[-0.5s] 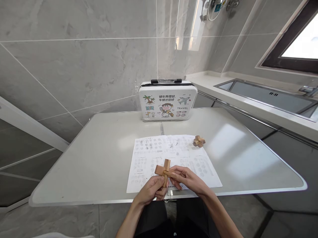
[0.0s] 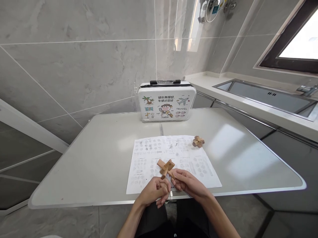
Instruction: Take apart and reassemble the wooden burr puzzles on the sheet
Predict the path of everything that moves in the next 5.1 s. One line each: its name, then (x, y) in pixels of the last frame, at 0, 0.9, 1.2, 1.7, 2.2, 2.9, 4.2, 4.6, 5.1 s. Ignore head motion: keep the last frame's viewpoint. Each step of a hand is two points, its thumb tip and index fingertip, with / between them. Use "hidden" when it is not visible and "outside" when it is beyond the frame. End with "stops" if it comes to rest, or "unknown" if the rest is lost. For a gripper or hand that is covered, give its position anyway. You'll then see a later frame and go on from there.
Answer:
flat-slat wooden cross puzzle: (166, 169) (187, 134) stops
left hand: (169, 189)/(170, 192) (173, 186)/(168, 190) (172, 186)/(168, 189) (148, 168)/(145, 176) (141, 169)/(137, 177) stops
right hand: (173, 171)/(172, 179) (185, 132)/(187, 136) (184, 141)/(186, 145) (192, 174)/(190, 176) (193, 172)/(191, 173) (193, 171)/(191, 173) (193, 171)/(191, 174) (192, 171)/(190, 174) (192, 162)/(191, 166)

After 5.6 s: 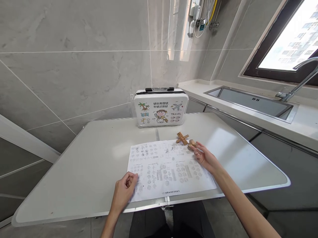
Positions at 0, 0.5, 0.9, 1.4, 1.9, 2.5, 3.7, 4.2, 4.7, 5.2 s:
chunky light wooden burr puzzle: (192, 145) (191, 150) (178, 173) (172, 182) (170, 182) (175, 186) (170, 174) (162, 169) (160, 171) (158, 179)
left hand: (138, 175)/(135, 184) (138, 175)/(134, 185) (168, 183)/(168, 172) (177, 192)/(174, 177) (176, 192)/(171, 178) (181, 202)/(173, 181) (173, 182)/(168, 168) (167, 174)/(162, 164) (167, 174)/(158, 162) (160, 184)/(150, 175)
right hand: (196, 145)/(198, 143) (196, 149)/(194, 147) (185, 168)/(184, 175) (177, 186)/(173, 182) (176, 186)/(170, 187) (181, 188)/(179, 200) (175, 178)/(169, 169) (175, 169)/(172, 169) (176, 170)/(176, 168) (173, 174)/(173, 170)

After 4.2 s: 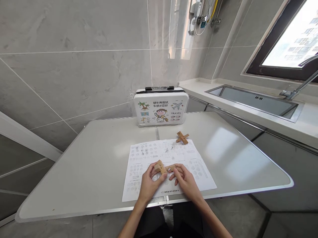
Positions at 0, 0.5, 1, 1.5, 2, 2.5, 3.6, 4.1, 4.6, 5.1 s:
chunky light wooden burr puzzle: (161, 168) (159, 170) (157, 178) (158, 177) (159, 174) (133, 150) stops
left hand: (166, 173)/(161, 163) (166, 173)/(158, 162) (159, 183)/(149, 174) (160, 185)/(151, 173) (165, 177)/(159, 163) (139, 150)/(131, 144) (159, 175)/(158, 180) (159, 175)/(158, 180) (158, 174)/(156, 181) (156, 175)/(154, 183)
right hand: (174, 168)/(171, 168) (175, 169)/(175, 167) (172, 173)/(172, 170) (168, 180)/(167, 177) (173, 174)/(170, 175) (174, 173)/(171, 175) (173, 172)/(171, 174) stops

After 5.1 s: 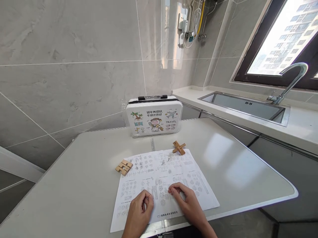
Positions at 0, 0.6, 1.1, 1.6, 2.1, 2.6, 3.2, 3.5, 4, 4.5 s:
flat-slat wooden cross puzzle: (179, 148) (178, 147) (169, 149) (162, 166) (159, 164) (158, 164) (160, 165) (161, 166) (160, 162) (155, 159)
left hand: (153, 195)/(151, 206) (155, 196)/(151, 206) (155, 191)/(152, 200) (168, 178)/(162, 155) (166, 173)/(159, 155) (166, 174)/(159, 155) (167, 173)/(159, 155) (168, 176)/(161, 158) (166, 172)/(159, 155) (151, 158)/(160, 158)
right hand: (172, 188)/(170, 193) (180, 147)/(175, 150) (173, 152)/(176, 160) (167, 164)/(173, 171) (164, 159)/(165, 169) (165, 159)/(166, 169) (165, 163)/(163, 159) (164, 162)/(164, 162) (165, 160)/(162, 163) (171, 152)/(171, 153)

